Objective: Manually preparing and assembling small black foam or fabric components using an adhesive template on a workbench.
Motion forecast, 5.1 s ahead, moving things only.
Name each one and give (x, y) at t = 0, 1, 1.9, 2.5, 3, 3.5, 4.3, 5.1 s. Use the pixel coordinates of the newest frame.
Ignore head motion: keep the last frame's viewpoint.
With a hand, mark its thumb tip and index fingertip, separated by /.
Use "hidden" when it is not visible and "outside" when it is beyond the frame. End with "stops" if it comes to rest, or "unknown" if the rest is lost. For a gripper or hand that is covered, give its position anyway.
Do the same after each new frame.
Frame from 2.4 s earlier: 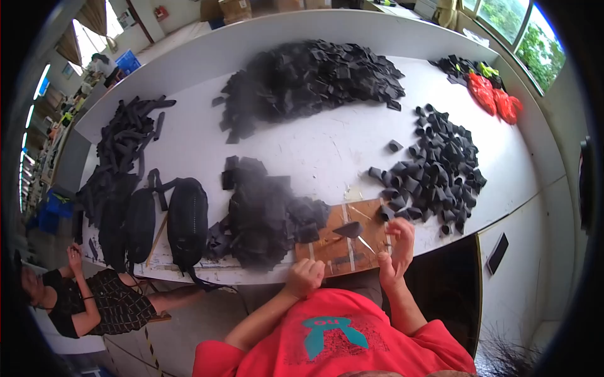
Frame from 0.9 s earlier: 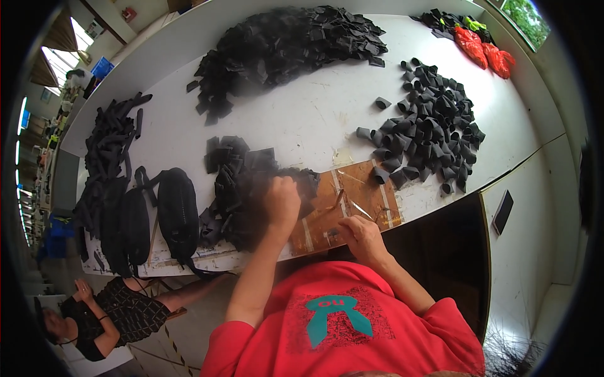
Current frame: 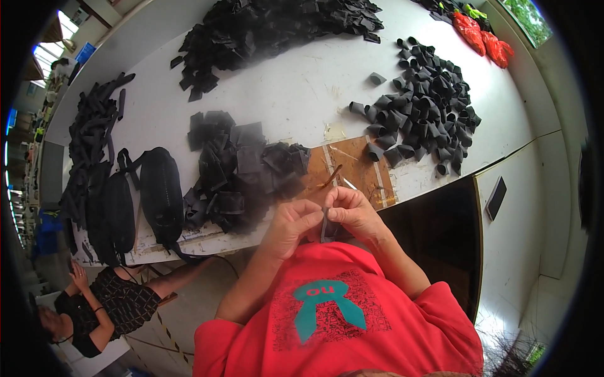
small black fabric sleeve: (327, 224) (326, 203) (340, 173) (320, 170) (318, 178) (327, 168) (338, 189) hidden
left hand: (317, 213)/(321, 211) (321, 203)/(318, 197) (329, 173)/(330, 161) (314, 176)/(315, 163) (319, 173)/(320, 166) (323, 167)/(323, 162) (327, 201)/(324, 196) (287, 188)/(284, 180)
right hand: (332, 211)/(330, 207) (338, 198)/(337, 203) (334, 190)/(347, 161) (332, 177)/(339, 168) (333, 180)/(338, 171) (334, 179)/(342, 171) (352, 203)/(352, 203) (410, 130)/(412, 128)

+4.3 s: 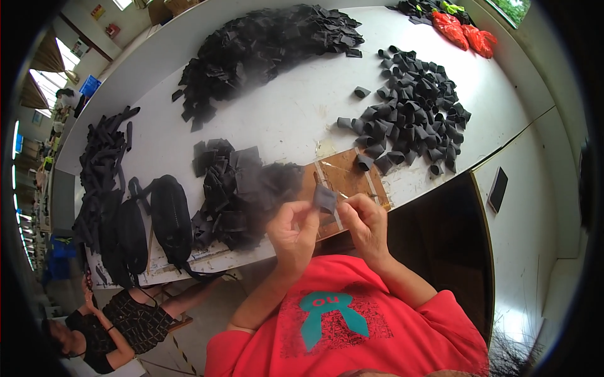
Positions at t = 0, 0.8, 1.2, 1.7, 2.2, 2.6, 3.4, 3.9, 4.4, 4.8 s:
small black fabric sleeve: hidden hidden (321, 214) (325, 223) (323, 224) (315, 222) (319, 217) (316, 190) (311, 181) (304, 189)
left hand: (316, 210)/(312, 206) (285, 205)/(281, 197) (305, 219)/(301, 215) (314, 221)/(315, 221) (310, 222)/(312, 222) (312, 221)/(312, 219) (309, 213)/(309, 208) (301, 187)/(303, 175) (296, 180)/(298, 174) (287, 191)/(287, 185)
right hand: (338, 210)/(339, 210) (393, 136)/(394, 133) (316, 214)/(311, 211) (325, 217)/(320, 219) (321, 219)/(317, 220) (322, 224)/(328, 211) (328, 207)/(329, 217) (318, 172)/(321, 189) (313, 198)/(321, 172) (322, 192)/(322, 179)

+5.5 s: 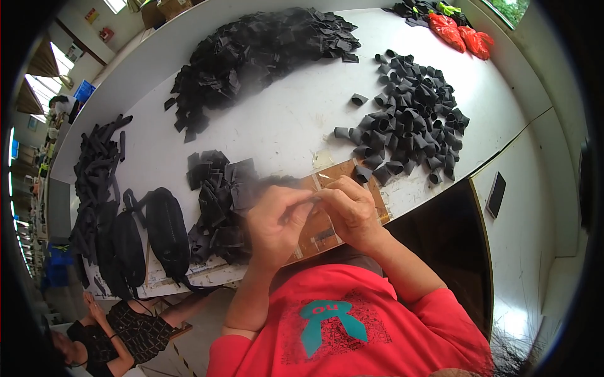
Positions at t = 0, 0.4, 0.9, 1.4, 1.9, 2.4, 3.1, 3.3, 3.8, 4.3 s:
small black fabric sleeve: (314, 199) (326, 177) hidden hidden hidden hidden hidden hidden hidden hidden
small black fabric sleeve: hidden hidden hidden (295, 216) (325, 228) (319, 220) (316, 234) (317, 230) (314, 205) (298, 198)
left hand: (308, 203)/(305, 196) (280, 197)/(280, 191) (275, 196)/(270, 194) (283, 222)/(297, 222) (321, 233)/(314, 227) (316, 230)/(315, 228) (309, 239)/(308, 225) (311, 226)/(310, 217) (302, 205)/(302, 192) (279, 196)/(283, 191)
right hand: (320, 208)/(320, 197) (341, 178)/(342, 179) (345, 214)/(345, 210) (301, 243)/(304, 223) (323, 230)/(330, 229) (325, 237)/(325, 224) (325, 227)/(324, 230) (324, 221)/(327, 232) (317, 187)/(318, 204) (310, 212)/(317, 189)

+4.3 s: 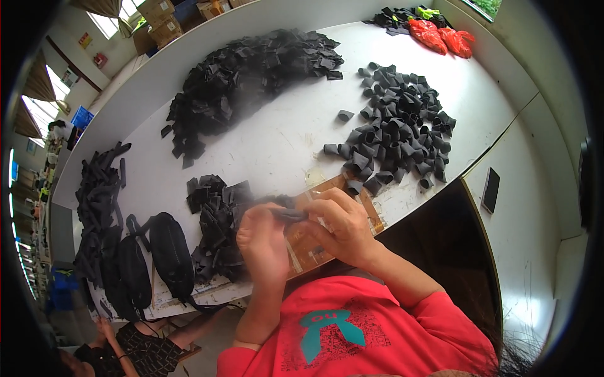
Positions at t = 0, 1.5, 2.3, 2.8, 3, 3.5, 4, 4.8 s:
small black fabric sleeve: (291, 215) (338, 171) stops
small black fabric sleeve: hidden (305, 240) (313, 247) (309, 239) (313, 240) (312, 239) (310, 234) (308, 225)
left hand: (273, 214)/(276, 209) (299, 258)/(301, 252) (304, 246)/(305, 247) (307, 243)/(305, 244) (309, 242)/(307, 240) (305, 237)/(301, 239) (300, 235)/(299, 234) (292, 218)/(294, 206)
right hand: (303, 227)/(308, 206) (309, 245)/(307, 248) (321, 253)/(317, 243) (317, 243)/(314, 237) (316, 241)/(316, 236) (317, 234)/(317, 229) (319, 235)/(318, 231) (306, 205)/(309, 222)

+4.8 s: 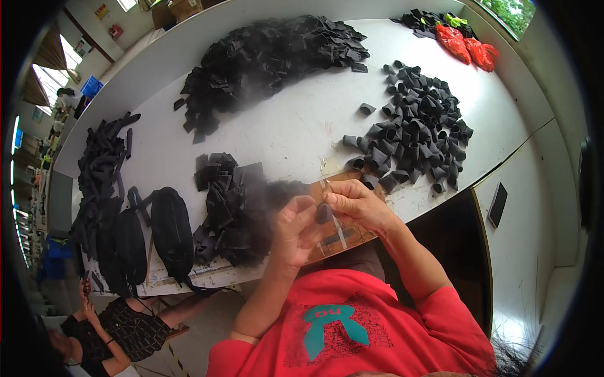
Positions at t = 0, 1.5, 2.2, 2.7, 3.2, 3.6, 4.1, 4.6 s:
small black fabric sleeve: (324, 213) (369, 154) hidden hidden hidden hidden hidden hidden
small black fabric sleeve: hidden hidden (321, 245) (330, 231) (328, 233) (322, 237) (326, 232) (328, 231)
left hand: (307, 205)/(311, 193) (299, 198)/(287, 203) (307, 237)/(310, 240) (330, 248)/(324, 242) (326, 243)/(323, 241) (321, 242)/(318, 240) (318, 234)/(311, 226) (320, 231)/(318, 222)
right hand: (326, 192)/(325, 210) (374, 159)/(375, 169) (323, 234)/(318, 228) (337, 220)/(330, 226) (332, 222)/(326, 229) (329, 238)/(331, 230) (335, 229)/(334, 225) (336, 223)/(342, 233)

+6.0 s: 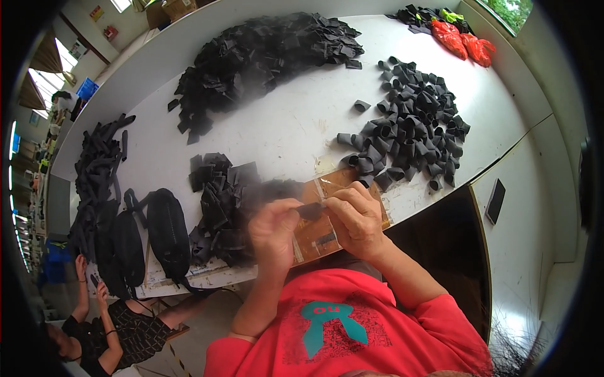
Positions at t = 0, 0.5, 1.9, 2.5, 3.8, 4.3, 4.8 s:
small black fabric sleeve: (310, 211) (323, 200) hidden hidden hidden hidden hidden
small black fabric sleeve: hidden hidden (318, 221) (315, 215) (304, 203) (317, 198) hidden
left hand: (294, 213)/(296, 205) (319, 205)/(316, 198) (308, 211)/(309, 213) (314, 224)/(311, 223) (278, 198)/(281, 197) (305, 205)/(299, 189) (296, 195)/(294, 192)
right hand: (328, 208)/(328, 201) (325, 211)/(325, 197) (328, 226)/(330, 222) (329, 227)/(328, 220) (317, 216)/(325, 196) (336, 201)/(341, 200) (368, 187)/(369, 187)

